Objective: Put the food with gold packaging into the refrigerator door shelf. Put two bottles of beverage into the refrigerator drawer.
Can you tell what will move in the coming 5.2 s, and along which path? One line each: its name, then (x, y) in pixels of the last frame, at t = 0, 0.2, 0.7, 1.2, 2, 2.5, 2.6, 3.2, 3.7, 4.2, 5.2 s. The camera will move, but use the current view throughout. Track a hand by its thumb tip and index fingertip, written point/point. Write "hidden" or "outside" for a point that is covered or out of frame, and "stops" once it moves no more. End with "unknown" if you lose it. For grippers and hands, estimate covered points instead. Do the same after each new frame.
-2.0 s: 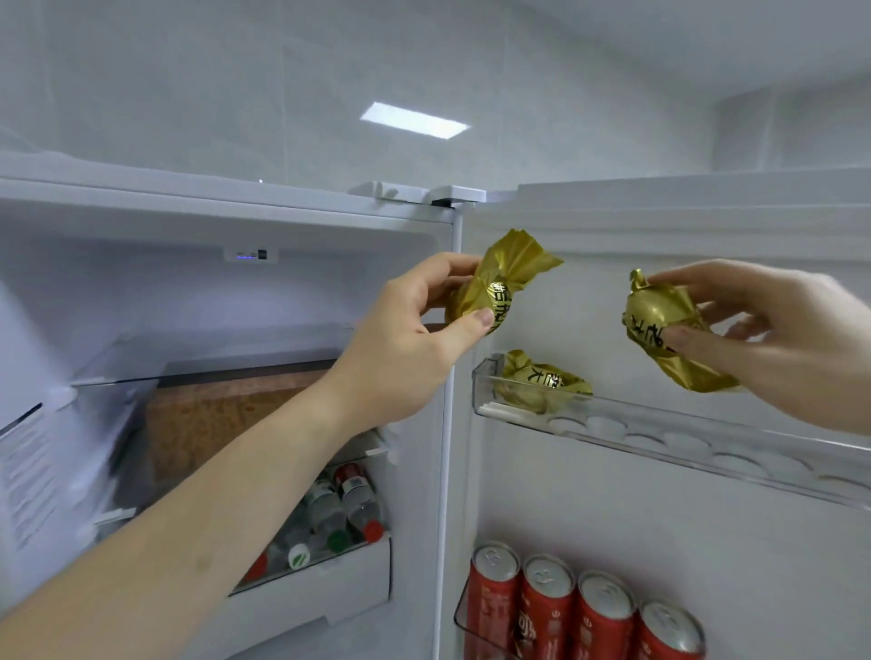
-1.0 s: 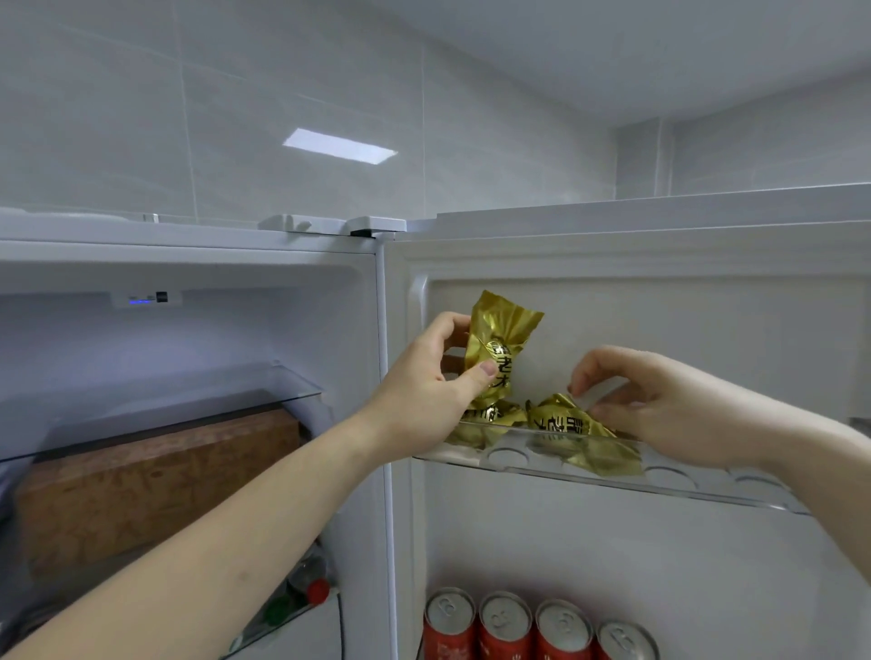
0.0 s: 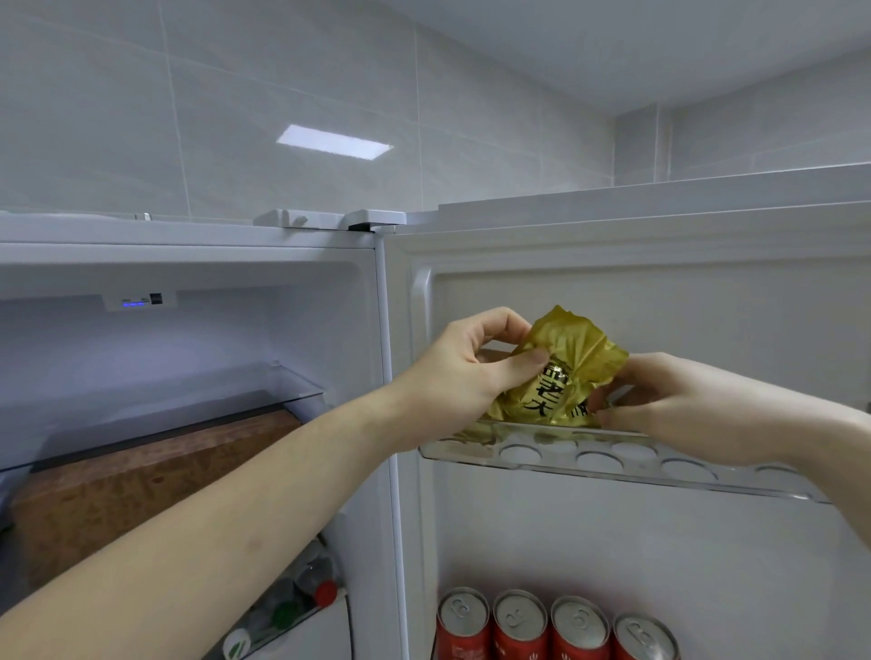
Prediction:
gold foil food packet: (558, 373) (559, 387) (544, 402) (526, 407) (509, 414) hidden hidden hidden hidden hidden hidden
gold foil food packet: (588, 415) (595, 419) (611, 430) (599, 427) (599, 427) hidden hidden hidden hidden hidden hidden
left hand: (542, 355)/(540, 357) (543, 364)/(536, 372) (505, 381)/(539, 325) (501, 400)/(523, 378) outside/(246, 573) outside outside unknown
right hand: (591, 420)/(576, 411) (574, 419)/(567, 409) (586, 419)/(577, 414) (613, 397)/(588, 370) outside/(341, 579) outside outside unknown

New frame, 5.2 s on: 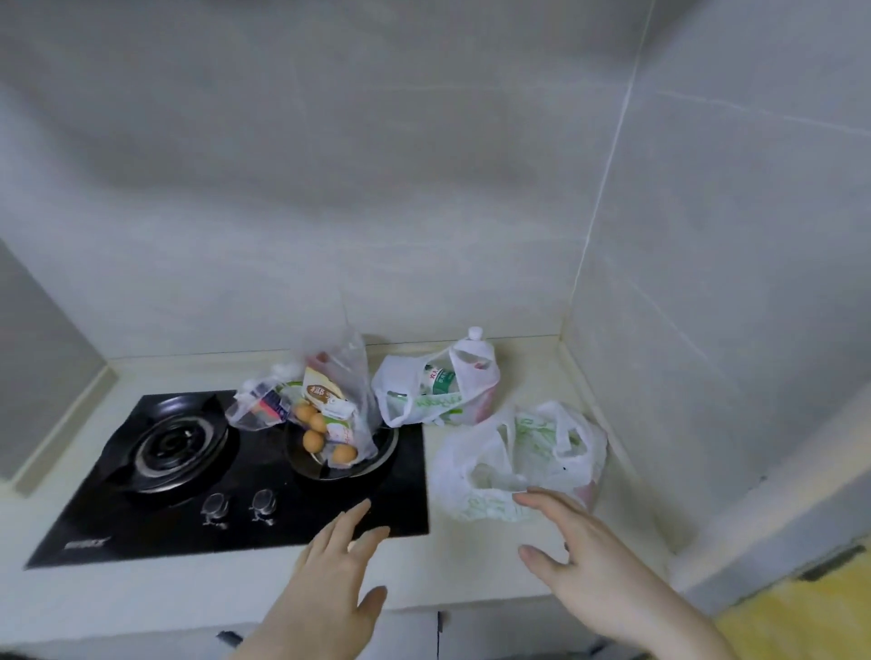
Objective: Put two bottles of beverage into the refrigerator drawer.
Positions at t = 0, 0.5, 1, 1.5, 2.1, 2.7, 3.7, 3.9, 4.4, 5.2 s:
clear bottle with red cap: hidden hidden hidden (554, 473) (570, 474) (585, 476) (577, 418) (566, 407) (565, 386) (562, 377)
white plastic bag with green print: (520, 463) (520, 463) (520, 463) (525, 471) (530, 477) (550, 486) (517, 464) stops
left hand: (387, 578)/(391, 513) (347, 504)/(342, 473) (342, 460)/(353, 438) (491, 459)/(507, 445) (490, 460)/(487, 438) (509, 482)/(511, 463) (490, 372)/(491, 350) (469, 336)/(461, 315) (513, 338)/(520, 345) (478, 335)/(471, 329)
right hand: (519, 545)/(511, 492) (460, 461)/(447, 437) (481, 431)/(472, 415) (560, 471)/(557, 468) (551, 467)/(546, 449) (564, 459)/(594, 433) (563, 430)/(577, 399) (552, 415)/(564, 387) (554, 395)/(561, 369) (550, 389)/(556, 359)

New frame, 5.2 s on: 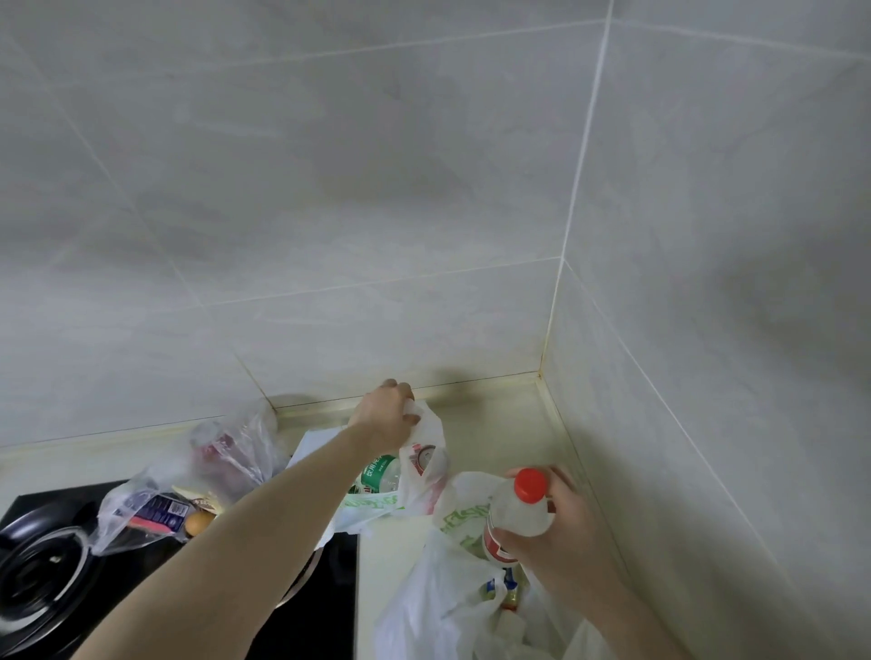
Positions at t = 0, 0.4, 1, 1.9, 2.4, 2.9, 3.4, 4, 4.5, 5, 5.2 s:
clear bottle with red cap: (516, 518) (517, 520) (491, 545) outside hidden hidden hidden hidden hidden hidden hidden
clear bottle with white cap: (410, 415) (396, 396) (327, 465) outside hidden hidden hidden hidden hidden hidden hidden
left hand: (413, 412)/(406, 401) (384, 378)/(386, 360) (296, 421)/(306, 392) outside unknown
right hand: (498, 539)/(507, 487) (498, 535)/(507, 481) (466, 554)/(472, 502) outside unknown

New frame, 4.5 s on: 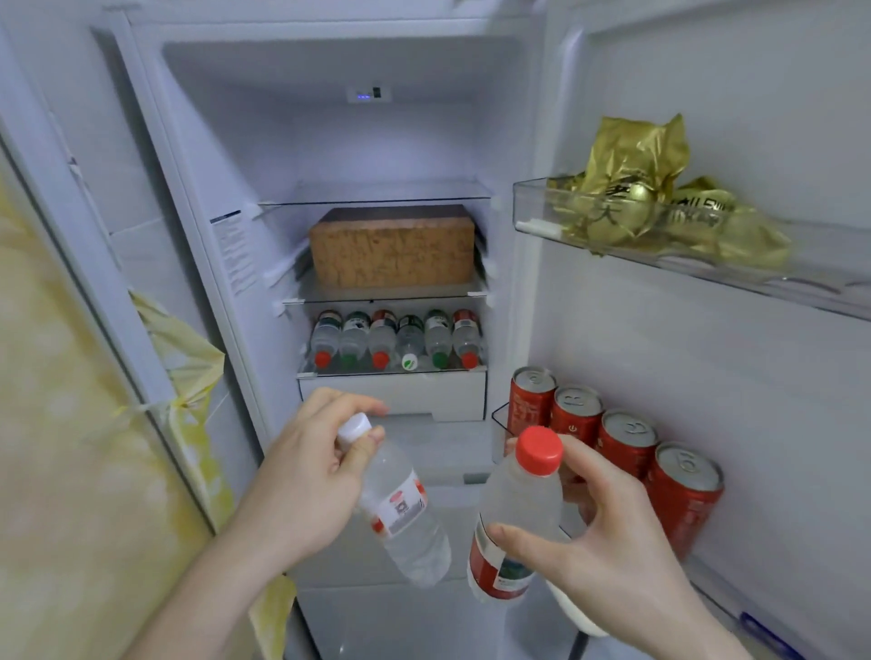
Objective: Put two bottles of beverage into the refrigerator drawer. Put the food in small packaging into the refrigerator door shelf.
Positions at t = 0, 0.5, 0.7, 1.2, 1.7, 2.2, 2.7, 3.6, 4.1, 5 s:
clear bottle with red cap: (517, 518) (417, 445) (414, 415) (434, 370) (441, 367) (451, 357) (454, 317) stops
clear bottle with white cap: (399, 505) (352, 394) (351, 362) (383, 316) (420, 321) stops
left hand: (379, 428)/(392, 415) (328, 353)/(325, 358) (309, 333)/(309, 336) (362, 315)/(359, 313) (418, 332)/(424, 333) (418, 341)/(427, 333) (403, 349)/(420, 330) (397, 348)/(418, 328) (360, 384)/(375, 356) outside
right hand: (497, 539)/(506, 467) (398, 463)/(409, 416) (394, 429)/(417, 390) (417, 382)/(440, 349) (427, 377)/(443, 346) (437, 369)/(457, 342) (443, 323)/(462, 315) (448, 335)/(463, 314) (418, 388)/(435, 355) (276, 634)/(260, 572)

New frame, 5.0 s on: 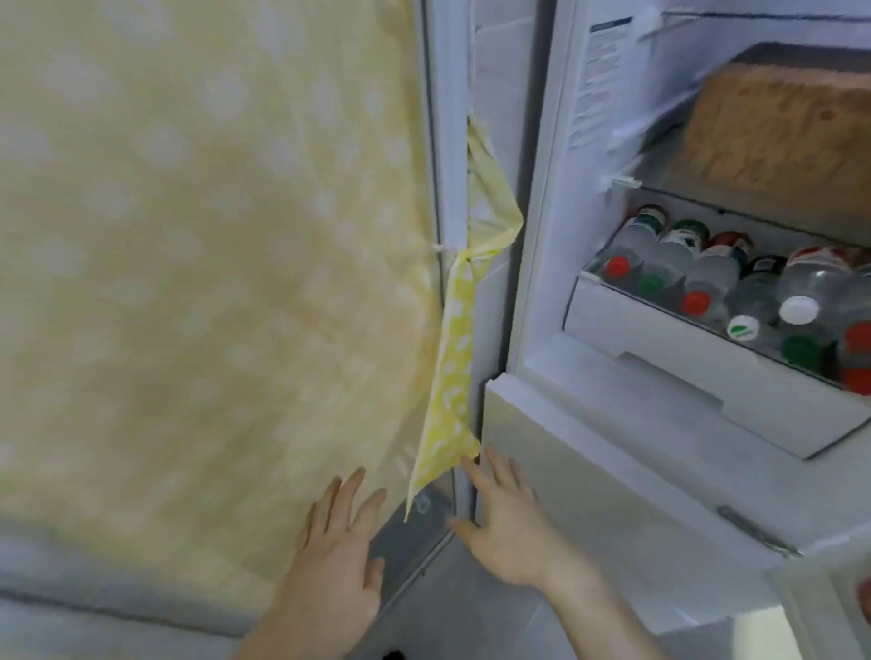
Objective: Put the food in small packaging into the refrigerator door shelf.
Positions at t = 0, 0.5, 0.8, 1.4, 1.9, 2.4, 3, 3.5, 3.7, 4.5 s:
left hand: (380, 542)/(381, 472) outside outside unknown
right hand: (452, 512)/(462, 448) outside/(174, 654) outside unknown

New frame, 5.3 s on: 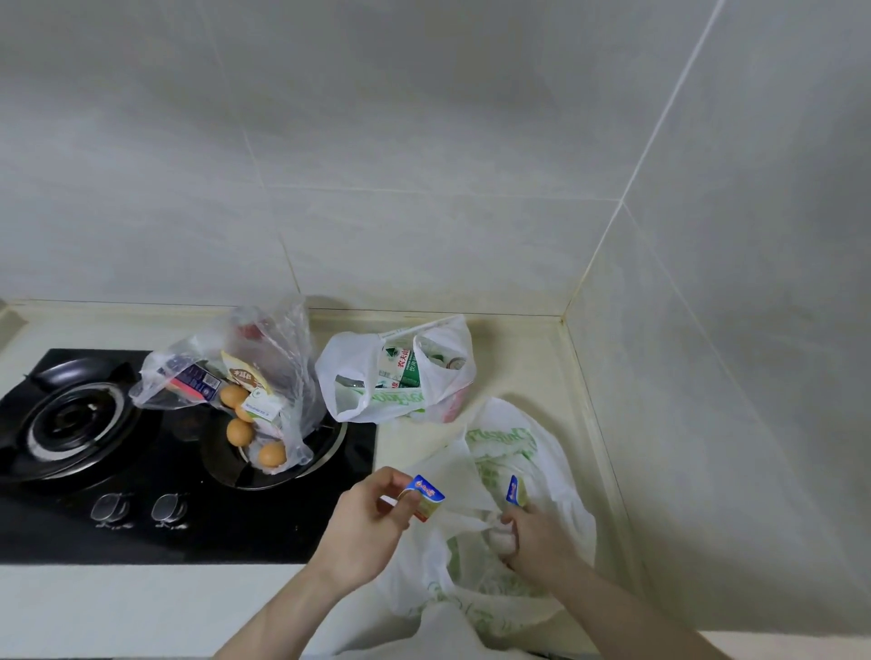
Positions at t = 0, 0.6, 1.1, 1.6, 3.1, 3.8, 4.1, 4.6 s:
small blue and gold packet: (422, 497) (422, 492) (419, 499) (468, 538) hidden (533, 516) outside hidden
small blue and gold packet: hidden (522, 498) (528, 504) (563, 620) outside outside outside hidden
small blue and gold packet: hidden hidden hidden (517, 534) (527, 517) (537, 533) outside hidden
left hand: (416, 492)/(424, 497) (417, 486)/(424, 491) (412, 493)/(421, 500) (457, 541)/(457, 533) (511, 515)/(521, 508) (536, 528)/(539, 539) outside unknown
right hand: (505, 557)/(501, 529) (530, 517)/(530, 509) (517, 514)/(542, 520) (540, 614)/(568, 639) outside outside outside unknown

